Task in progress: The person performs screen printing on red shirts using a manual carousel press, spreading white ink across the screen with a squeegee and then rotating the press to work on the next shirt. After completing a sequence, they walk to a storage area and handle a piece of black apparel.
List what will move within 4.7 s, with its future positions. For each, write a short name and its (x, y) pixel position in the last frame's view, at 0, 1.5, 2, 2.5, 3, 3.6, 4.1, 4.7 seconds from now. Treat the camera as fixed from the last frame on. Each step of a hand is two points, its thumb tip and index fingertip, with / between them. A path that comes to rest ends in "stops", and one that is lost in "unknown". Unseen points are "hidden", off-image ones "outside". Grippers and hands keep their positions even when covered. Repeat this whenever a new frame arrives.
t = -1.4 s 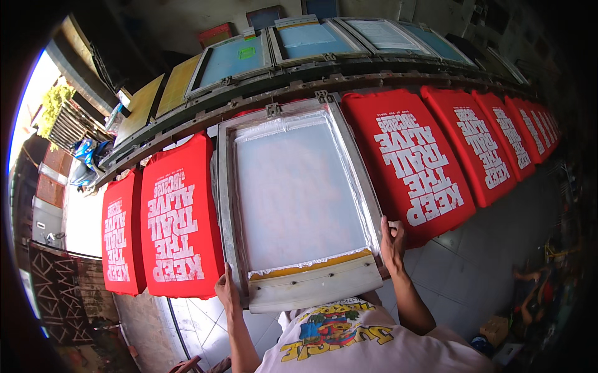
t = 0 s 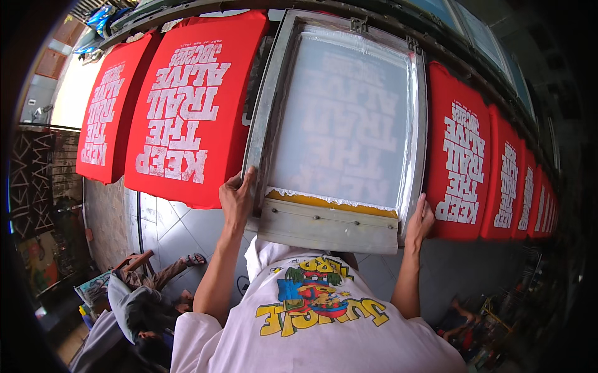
metal-framed printing screen: (340, 126) (340, 128) (337, 127) (333, 127) (340, 128) (336, 131) (332, 131) (328, 123)
left hand: (252, 169)/(249, 180) (258, 93)/(258, 101) (260, 79)/(256, 79) (260, 76)/(256, 82) (262, 76)/(259, 83) (262, 77)/(258, 83) (262, 77)/(258, 83) (253, 76)/(253, 84)
right hand: (425, 194)/(416, 201) (426, 137)/(422, 138) (423, 130)/(416, 138) (424, 128)/(419, 140) (424, 129)/(421, 143) (426, 128)/(420, 143) (425, 129)/(421, 144) (419, 126)/(411, 141)

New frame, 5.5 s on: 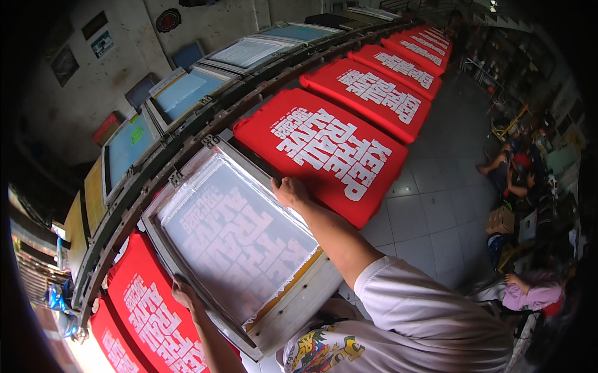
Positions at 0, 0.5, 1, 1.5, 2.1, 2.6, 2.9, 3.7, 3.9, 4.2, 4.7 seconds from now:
metal squeegee with yellow blade: (297, 300) (297, 300) (297, 300) (296, 301) (284, 295) (288, 292) (283, 286) (189, 188) (202, 202) (281, 286) (306, 309)
left hand: (172, 273)/(179, 278) (176, 270)/(185, 274) (169, 294)/(176, 289) (222, 369)/(223, 354) (277, 322)/(252, 310) (260, 325)/(255, 318) (252, 320)/(247, 312) (174, 209)/(164, 209) (184, 226)/(175, 226) (254, 320)/(246, 306) (287, 348)/(273, 333)
right hand: (271, 178)/(284, 188) (280, 177)/(291, 185) (271, 180)/(277, 179) (334, 297)/(314, 278) (314, 267)/(307, 263) (324, 253)/(318, 253) (323, 248)/(316, 247) (216, 165)/(212, 158) (231, 177)/(227, 171) (319, 245)/(313, 245) (345, 267)/(338, 267)

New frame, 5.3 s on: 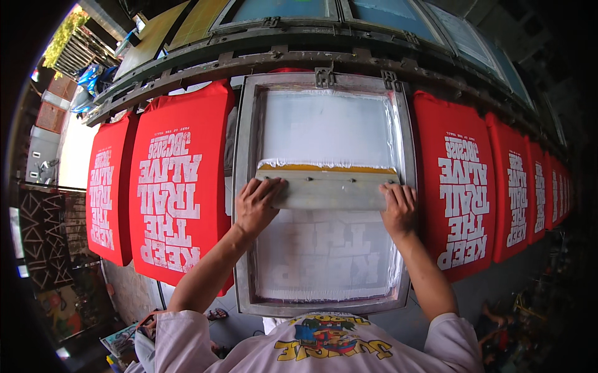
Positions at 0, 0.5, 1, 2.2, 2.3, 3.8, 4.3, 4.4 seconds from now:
metal squeegee with yellow blade: (327, 188) (335, 86) (328, 264) (325, 307) (326, 302) (331, 119) (329, 238) (327, 287)
left hand: (274, 199)/(285, 182) (295, 96)/(285, 82) (275, 269)/(282, 257) (275, 318)/(282, 307) (275, 312)/(283, 302) (285, 124)/(281, 110) (273, 241)/(271, 227) (270, 295)/(277, 283)
right hand: (390, 195)/(383, 187) (380, 103)/(383, 88) (389, 261)/(387, 261) (384, 308)/(379, 305) (382, 304)/(378, 300) (382, 126)/(383, 117) (394, 242)/(393, 231) (395, 288)/(386, 281)

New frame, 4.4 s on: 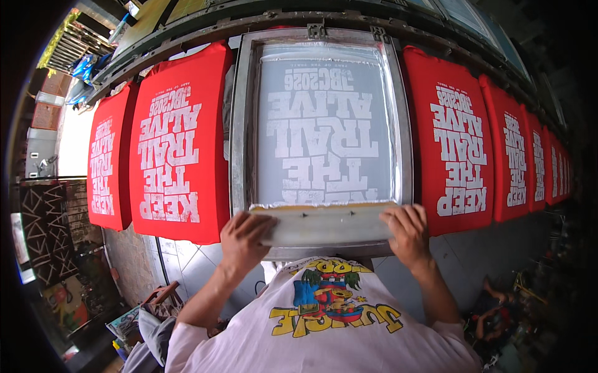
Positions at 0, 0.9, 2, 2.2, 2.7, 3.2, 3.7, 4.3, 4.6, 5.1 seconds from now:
metal-framed printing screen: (323, 136) (323, 136) (323, 136) (323, 136) (321, 135) (323, 137) (326, 136) (256, 180) (228, 229) (184, 256)
metal squeegee with yellow blade: (325, 225) (324, 126) (322, 235) (322, 238) (322, 233) (324, 240) (324, 241) (292, 287) (283, 311) (248, 322)
left hand: (267, 233)/(273, 217) (274, 135)/(281, 116) (274, 256)/(275, 242) (279, 256)/(271, 244) (232, 215)/(237, 233) (224, 213)/(230, 235) (222, 200)/(226, 225) (181, 280)/(202, 284) (190, 323)/(203, 316) (172, 338)/(178, 327)
right hand: (396, 225)/(386, 214) (385, 133)/(378, 123) (378, 252)/(369, 240) (380, 257)/(374, 243) (408, 200)/(408, 198) (422, 196)/(413, 200) (434, 186)/(425, 183) (399, 203)/(387, 224) (338, 227)/(337, 214) (246, 259)/(272, 235)

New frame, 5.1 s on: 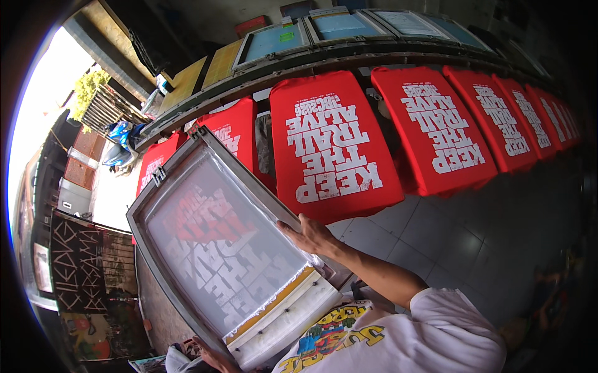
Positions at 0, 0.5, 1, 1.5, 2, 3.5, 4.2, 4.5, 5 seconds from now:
metal-framed printing screen: (224, 244) (203, 214) (215, 179) (211, 171) (217, 170) (235, 173) (230, 171) stops
metal squeegee with yellow blade: (282, 319) (225, 291) (208, 250) (199, 232) stops
left hand: (196, 335)/(206, 333) (166, 281)/(176, 298) (169, 230)/(172, 248) (173, 214)/(172, 231) (180, 216)/(184, 227) (173, 176)/(180, 176) (178, 172)/(184, 186) stops
right hand: (278, 227)/(302, 222) (254, 212)/(274, 208) (266, 186)/(285, 192) (264, 172)/(284, 177) (276, 178)/(286, 184) (261, 141)/(274, 149) (271, 142)/(273, 157) (272, 141)/(278, 152) (272, 143)/(282, 149)

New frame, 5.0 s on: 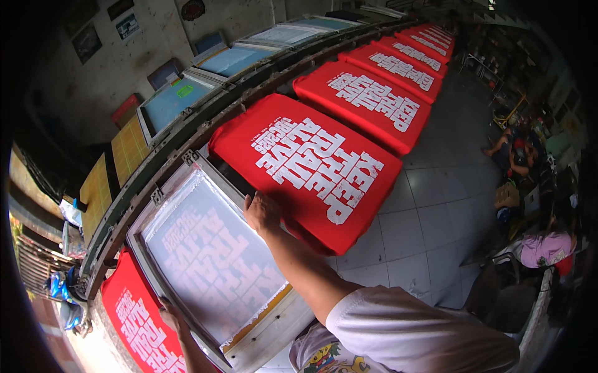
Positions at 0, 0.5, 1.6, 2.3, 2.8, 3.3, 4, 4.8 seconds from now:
left hand: (159, 295)/(172, 306) (159, 296)/(170, 305) (157, 301)/(165, 303) (150, 308)/(162, 307) (155, 317)/(169, 308) (154, 306)/(162, 302) (178, 283)/(154, 291) (159, 245)/(132, 250)
right hand: (249, 197)/(258, 198) (250, 197)/(258, 203) (249, 196)/(258, 198) (249, 196)/(257, 200) (258, 183)/(265, 193) (255, 183)/(260, 186) (253, 185)/(261, 189) (253, 187)/(263, 194)

